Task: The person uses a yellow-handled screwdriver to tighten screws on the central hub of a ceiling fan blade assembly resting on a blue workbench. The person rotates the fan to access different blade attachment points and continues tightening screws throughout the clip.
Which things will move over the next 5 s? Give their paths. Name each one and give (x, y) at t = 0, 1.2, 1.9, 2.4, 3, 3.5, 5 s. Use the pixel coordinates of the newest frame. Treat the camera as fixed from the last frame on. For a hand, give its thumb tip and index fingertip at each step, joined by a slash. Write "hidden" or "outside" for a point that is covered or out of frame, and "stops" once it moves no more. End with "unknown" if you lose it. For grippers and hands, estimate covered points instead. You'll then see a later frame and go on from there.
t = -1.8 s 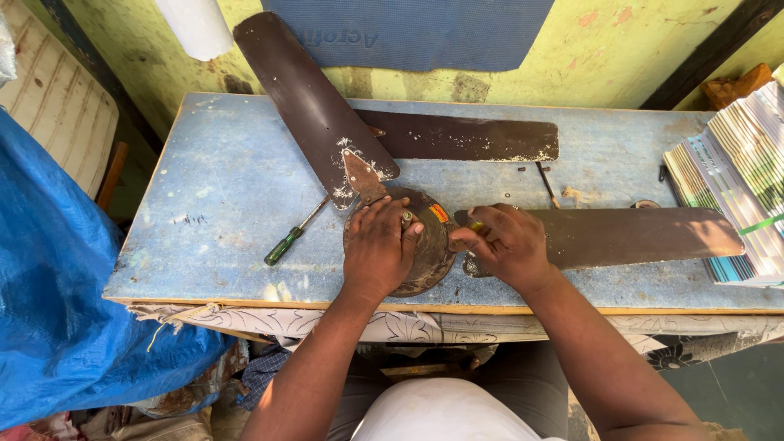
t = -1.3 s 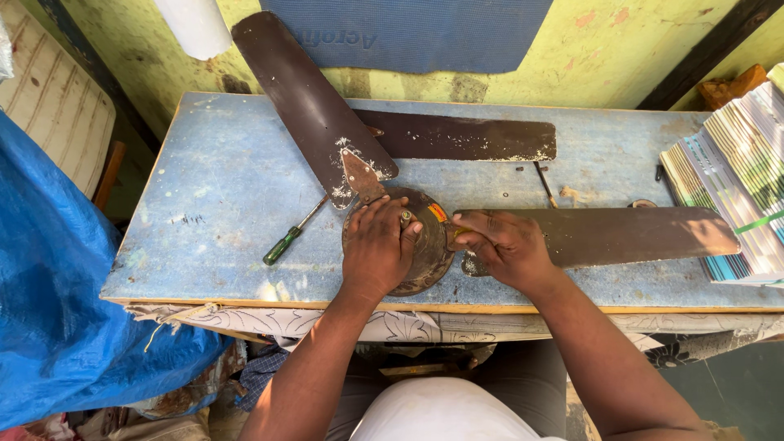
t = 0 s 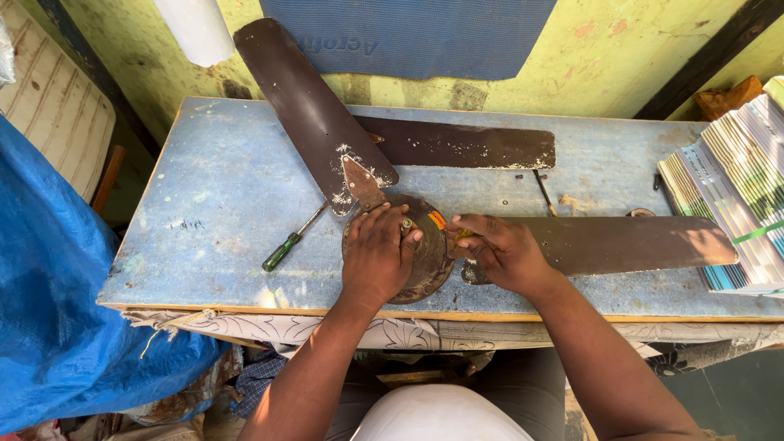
yellow-handled screwdriver: (463, 233) (467, 230) (461, 245) (468, 234) (463, 238) (464, 235) (444, 248)
left hand: (417, 230)/(404, 209) (417, 232)/(404, 210) (416, 231)/(404, 209) (417, 231)/(404, 210) (416, 231)/(405, 210) (417, 231)/(405, 210) (421, 246)/(426, 219)
right hand: (459, 243)/(453, 217) (464, 234)/(467, 212) (483, 256)/(449, 232) (468, 238)/(463, 217) (466, 247)/(453, 219) (462, 237)/(459, 218) (542, 171)/(535, 166)

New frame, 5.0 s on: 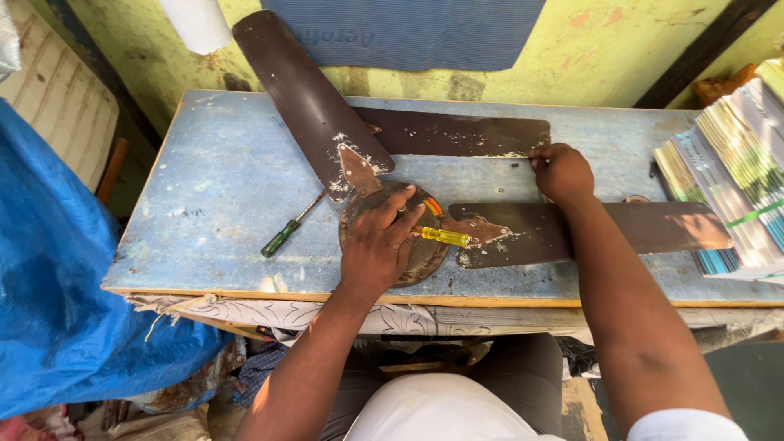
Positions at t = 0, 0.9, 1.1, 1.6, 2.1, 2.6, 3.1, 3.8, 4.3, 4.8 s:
yellow-handled screwdriver: (439, 235) (437, 232) (439, 233) (438, 233) (429, 228) (421, 226) (393, 210) (385, 200) (382, 218) (413, 252)
brown ceiling fan hub with two blades: (394, 234) (394, 234) (394, 234) (394, 234) (392, 235) (390, 237) (388, 235) (391, 234) (388, 234) (414, 253)
left hand: (415, 234)/(420, 207) (414, 235)/(416, 208) (412, 235)/(416, 207) (415, 234)/(416, 209) (408, 232)/(418, 214) (409, 236)/(414, 217) (406, 231)/(408, 213) (393, 218)/(403, 209) (396, 228)/(406, 216) (427, 263)/(434, 242)
right hand: (538, 161)/(532, 156) (508, 192)/(505, 191) (502, 184)/(500, 184) (483, 180)/(485, 169) (503, 282)/(502, 215) (517, 226)/(498, 193) (509, 219)/(489, 181) (464, 255)/(466, 224) (431, 275)/(445, 226) (435, 294)/(454, 225)

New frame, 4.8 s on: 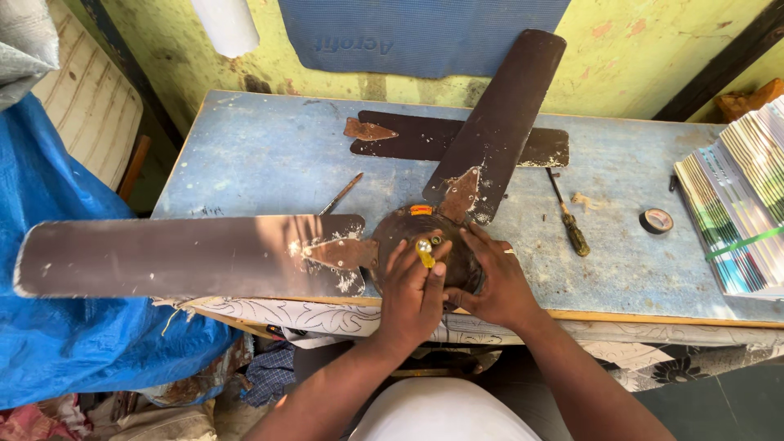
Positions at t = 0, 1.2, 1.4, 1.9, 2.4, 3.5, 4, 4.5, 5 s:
yellow-handled screwdriver: (425, 254) (367, 291) (371, 263) (298, 311) (363, 217) (366, 207) (363, 200) (411, 274) (460, 307)
brown ceiling fan hub with two blades: (426, 255) (382, 255) (378, 253) (378, 251) (383, 248) stops
brown fan blade: (447, 140) (447, 140) (447, 140) (447, 140) (456, 131) (559, 151) (597, 230) (596, 256) (588, 259)
left hand: (439, 265)/(446, 245) (402, 258)/(396, 228) (403, 235)/(404, 209) (354, 296)/(381, 291) (404, 223)/(414, 221) (399, 212)/(400, 220) (397, 208)/(400, 215) (429, 252)/(426, 232) (435, 288)/(441, 261)
right hand: (446, 297)/(466, 229) (413, 243)/(395, 214) (409, 229)/(395, 206) (464, 177)/(468, 161) (442, 172)/(443, 124) (530, 121)/(558, 138) (544, 197)/(572, 215) (546, 221)/(569, 238) (546, 226)/(566, 244)

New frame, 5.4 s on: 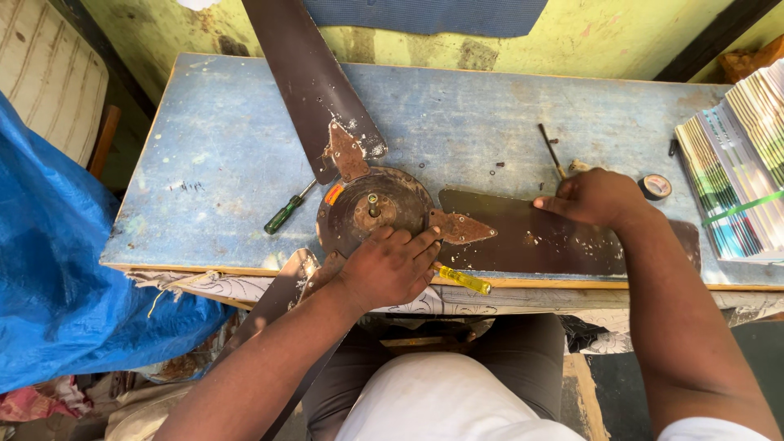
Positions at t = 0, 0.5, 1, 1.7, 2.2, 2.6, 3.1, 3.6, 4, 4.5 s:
yellow-handled screwdriver: (461, 278) (459, 276) (463, 277) (467, 273) (486, 250) (477, 173) (479, 153) stops
small dark screw: (500, 164) (495, 163) (488, 173) (485, 163) (508, 189) (526, 183) (494, 186) (488, 195) stops
left hand: (428, 272)/(432, 247) (428, 272)/(430, 247) (430, 276)/(430, 248) (436, 265)/(437, 240) (446, 251)/(446, 227) (455, 205)/(465, 169) (489, 204)/(489, 177) (471, 202)/(487, 185) stops
right hand: (537, 207)/(565, 210) (499, 168)/(494, 164) (493, 179)/(489, 175) (487, 170)/(486, 164) (506, 193)/(507, 187) (522, 179)/(526, 168) (493, 184)/(496, 162) (489, 193)/(488, 161) (493, 187)/(484, 182) (488, 191)/(479, 184)

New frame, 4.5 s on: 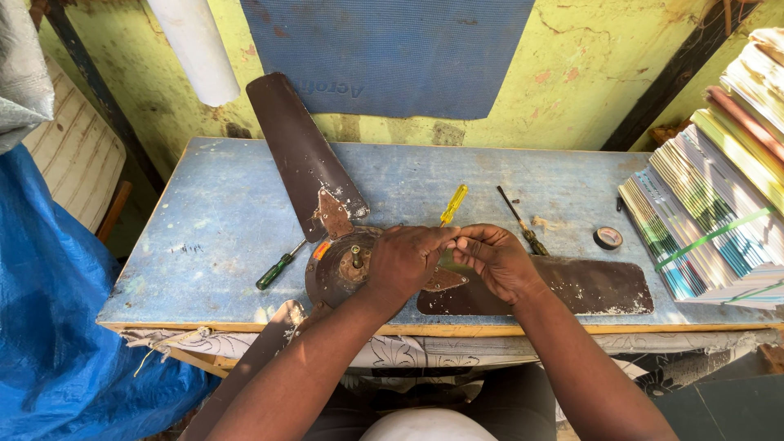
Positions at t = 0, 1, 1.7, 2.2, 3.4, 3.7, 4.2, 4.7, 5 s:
yellow-handled screwdriver: (452, 206) (464, 216) (460, 221) (456, 216) (447, 210) (446, 215) (442, 211) (411, 197) (403, 208)
small dark screw: (456, 240) (462, 250) (461, 250) (458, 249) (458, 248) (459, 249) (463, 251) (439, 261) (423, 261)
left hand: (445, 245)/(456, 230) (461, 261)/(460, 244) (458, 258)/(457, 247) (455, 250)/(457, 241) (444, 248)/(446, 240) (450, 248)/(446, 243) (447, 244)/(445, 234) (407, 270)/(407, 219) (414, 285)/(398, 229)
right hand: (464, 241)/(456, 235) (471, 249)/(468, 230) (467, 245)/(461, 233) (466, 246)/(466, 233) (466, 246)/(459, 241) (465, 249)/(459, 245) (469, 249)/(466, 243) (441, 268)/(439, 260) (425, 265)/(424, 260)

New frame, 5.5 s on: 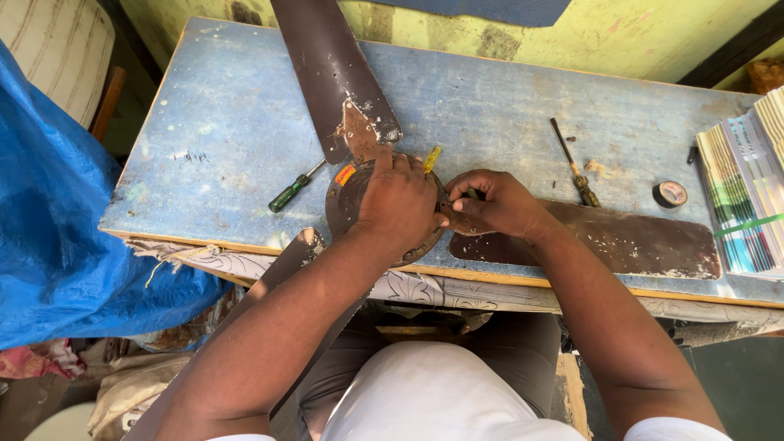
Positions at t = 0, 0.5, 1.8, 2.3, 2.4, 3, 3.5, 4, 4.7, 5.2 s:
yellow-handled screwdriver: (431, 160) (433, 163) (432, 168) (430, 166) (431, 166) (431, 166) (430, 166) (437, 153) (532, 135) (483, 181)
left hand: (443, 226)/(412, 188) (447, 229)/(415, 197) (447, 239)/(411, 199) (446, 235)/(410, 202) (447, 236)/(411, 200) (445, 238)/(411, 199) (445, 237)/(411, 203) (446, 240)/(425, 173) (450, 234)/(419, 199) (451, 236)/(412, 204)
right hand: (453, 206)/(453, 202) (452, 207)/(448, 201) (449, 207)/(447, 201) (448, 207)/(447, 202) (447, 207)/(447, 202) (447, 199)/(447, 188) (444, 207)/(458, 206) (446, 194)/(462, 200) (530, 136)/(562, 98) (482, 186)/(490, 153)

